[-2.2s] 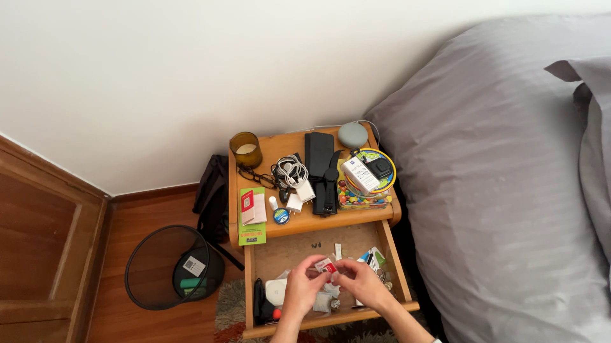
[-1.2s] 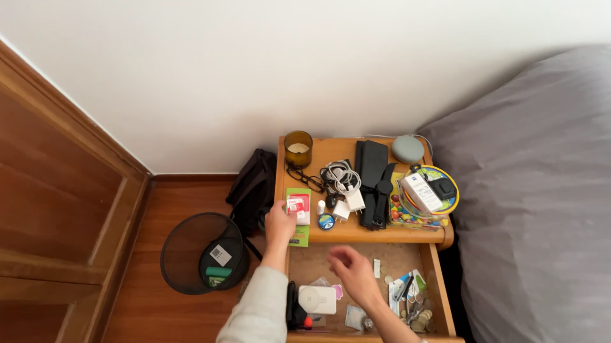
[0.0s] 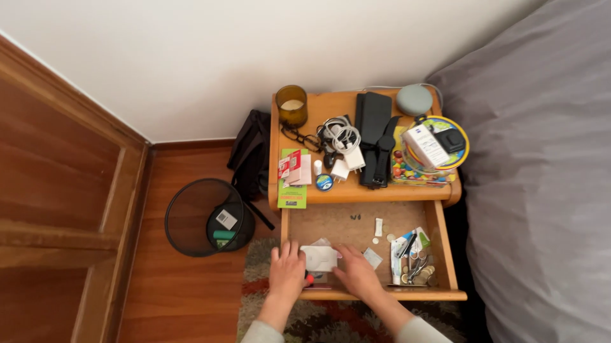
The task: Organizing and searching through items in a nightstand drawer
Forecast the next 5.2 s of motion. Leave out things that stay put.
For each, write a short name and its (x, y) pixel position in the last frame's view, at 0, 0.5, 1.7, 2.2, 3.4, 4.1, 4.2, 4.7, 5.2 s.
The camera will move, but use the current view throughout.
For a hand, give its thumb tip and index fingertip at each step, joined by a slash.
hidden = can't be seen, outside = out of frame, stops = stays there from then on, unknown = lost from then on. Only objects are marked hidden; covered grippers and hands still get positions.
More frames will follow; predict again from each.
white power bank: (319, 258) (319, 246) (370, 235) (368, 230) stops
black cloth pouch: (295, 257) (296, 252) (316, 224) (306, 215) stops
small clear plastic packet: (321, 242) (321, 242) (321, 242) (321, 242) (337, 248) (267, 243) (261, 241) (199, 215) (233, 214)
left hand: (308, 277)/(301, 254) (296, 260)/(295, 253) (331, 258)/(337, 244) (309, 236)/(321, 222) (328, 249)/(329, 244) (246, 267)/(238, 252) (238, 268)/(228, 254) (190, 230)/(180, 236) (300, 251)/(298, 244)
right hand: (334, 270)/(334, 246) (322, 265)/(328, 232) (370, 235)/(380, 223) (365, 239)/(376, 223) (344, 257)/(342, 248) (272, 255)/(268, 243) (265, 255)/(263, 247) (307, 247)/(303, 245) (341, 259)/(338, 245)

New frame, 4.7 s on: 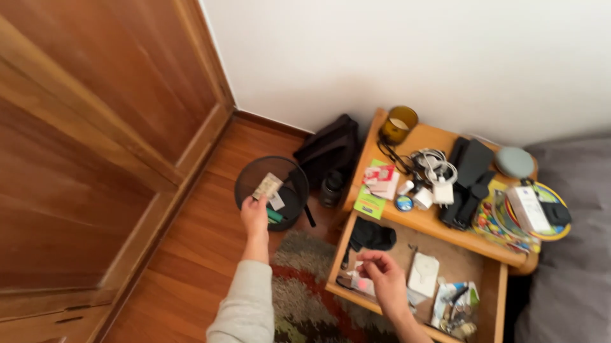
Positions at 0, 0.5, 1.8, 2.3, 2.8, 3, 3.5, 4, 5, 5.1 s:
small clear plastic packet: (267, 187) (293, 200) (293, 200) (293, 200) (293, 200) (293, 200) hidden hidden hidden hidden
translucent plastic bag: hidden (372, 281) (372, 281) (376, 275) (362, 260) (330, 242) (277, 197) (299, 204) stops
left hand: (266, 196)/(253, 197) (359, 263)/(359, 256) (387, 187)/(392, 179) (380, 276)/(383, 249) (358, 254)/(357, 254) (326, 246)/(325, 242) (271, 210)/(262, 210) (366, 270)/(371, 268) (374, 263)/(378, 251) (371, 253)/(378, 237)
right hand: (369, 263)/(366, 259) (387, 290)/(387, 277) (391, 297)/(400, 280) (382, 287)/(380, 279) (371, 258)/(371, 247) (341, 239)/(339, 238) (334, 254)/(330, 249) (398, 297)/(399, 287) (408, 316)/(409, 308) (413, 313)/(414, 307)

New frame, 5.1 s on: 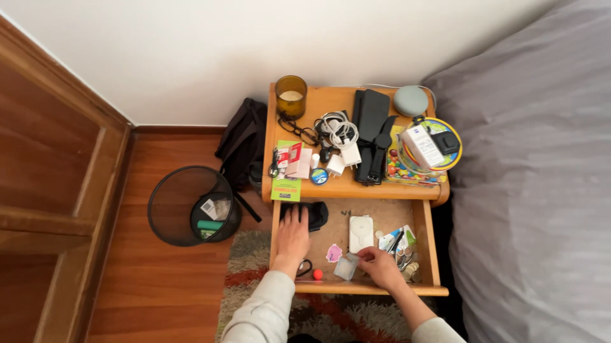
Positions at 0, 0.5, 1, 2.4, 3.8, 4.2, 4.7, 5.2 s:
white power bank: (361, 233) (361, 233) (361, 233) (361, 233) (361, 233) (361, 233) (363, 241) (345, 274)
black cloth pouch: (307, 214) (342, 243) (347, 251) (425, 262) outside hidden hidden hidden
left hand: (305, 228)/(305, 211) (325, 242)/(325, 236) (326, 262)/(321, 258) (369, 239)/(371, 235) outside (364, 265)/(350, 248) (382, 257)/(348, 229) (354, 285)/(334, 247)
right hand: (362, 263)/(362, 256) (339, 254)/(348, 222) (376, 225)/(372, 221) (486, 270)/(475, 262) outside (471, 322)/(469, 311) (415, 312)/(417, 302) (352, 270)/(346, 264)

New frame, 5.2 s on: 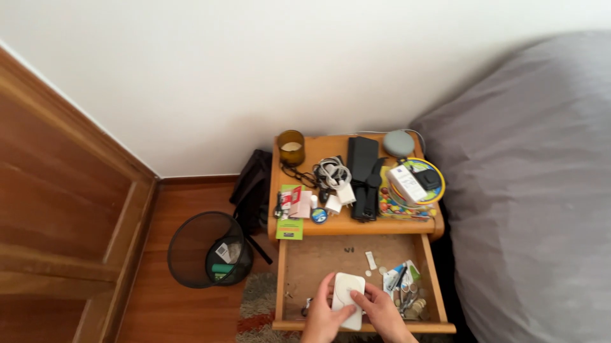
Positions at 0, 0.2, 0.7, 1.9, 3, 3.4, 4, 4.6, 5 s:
white power bank: (347, 300) (327, 275) (292, 204) stops
black carabiner: (306, 308) (306, 308) (306, 308) (306, 308) (306, 308) (306, 308) (306, 308) (318, 295) (325, 294)
small tape roll: (363, 316) (363, 316) (363, 316) (360, 311) (360, 310) (377, 308) hidden hidden hidden
left hand: (354, 308)/(335, 273) (327, 284)/(313, 258) (293, 205)/(281, 196) (356, 313)/(366, 304) (361, 319)/(360, 316) (304, 288)/(309, 288) (311, 300)/(311, 294) (318, 294)/(312, 289) (320, 292)/(311, 291)
right hand: (353, 295)/(348, 291) (343, 283)/(339, 276) (376, 319)/(373, 311) (417, 309)/(418, 302) (368, 312)/(360, 300) (378, 294)/(373, 299) (376, 307)/(374, 298) (344, 303)/(343, 290) (338, 288)/(341, 281)

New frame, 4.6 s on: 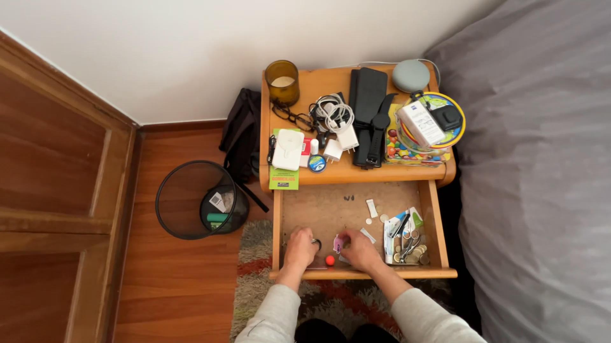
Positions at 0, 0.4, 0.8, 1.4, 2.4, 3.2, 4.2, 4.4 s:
black carabiner: (316, 245) (321, 243) (310, 244) (296, 245) (301, 246) stops
black and silver pen: (401, 225) (401, 225) (401, 225) (401, 225) (401, 225) (401, 225) (363, 222) (354, 222)
white ointment tube: (389, 247) (389, 247) (389, 247) (389, 247) (389, 247) (389, 247) (375, 243) (373, 240)
left hand: (315, 243)/(310, 239) (318, 242)/(308, 241) (320, 240)/(307, 242) (268, 226)/(270, 231) (334, 244)/(330, 238) (344, 220)/(350, 214) (358, 245)/(362, 232) (353, 248)/(355, 234)
right hand: (343, 251)/(341, 239) (336, 237)/(339, 230) (324, 238)/(326, 236) (301, 229)/(298, 229) (378, 241)/(377, 235) (410, 246)/(410, 233) (396, 231)/(406, 207) (390, 227)/(406, 204)

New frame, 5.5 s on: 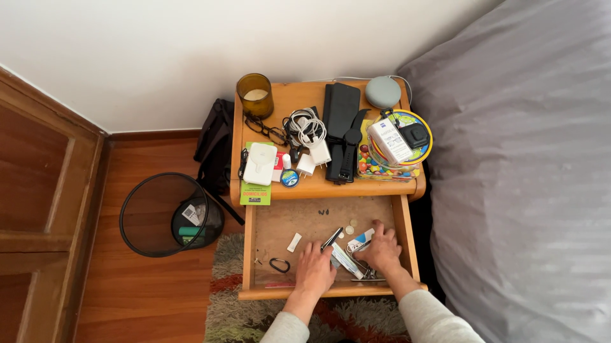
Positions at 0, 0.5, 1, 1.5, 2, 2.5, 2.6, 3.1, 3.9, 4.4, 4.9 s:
white power bank: (260, 164) (260, 164) (260, 164) (260, 164) (261, 160) (249, 153) (256, 154) (258, 161) stops
white, blue and green card: (363, 239) (359, 237) (342, 238) (306, 226) (293, 206) (265, 165) hidden hidden hidden hidden hidden
metal nail clipper: hidden hidden hidden (377, 260) (377, 260) (377, 260) (377, 260) (373, 257) (367, 252) (351, 250) (335, 243)
left hand: (330, 267)/(330, 249) (332, 267)/(331, 250) (332, 244)/(329, 237) (294, 232)/(293, 227) (269, 178)/(246, 162) (253, 166)/(235, 156) (260, 169)/(238, 154) (268, 185)/(252, 176) (333, 257)/(336, 255) (342, 260)/(344, 254) (321, 253)/(325, 248)
right hand: (355, 257)/(376, 220) (355, 255)/(371, 219) (342, 242)/(344, 233) (314, 236)/(311, 233) (304, 215)/(301, 209) (270, 178)/(273, 172) (268, 178)/(271, 168) (371, 252)/(369, 243) (357, 262)/(372, 253) (355, 253)/(363, 251) (373, 243)/(365, 240)

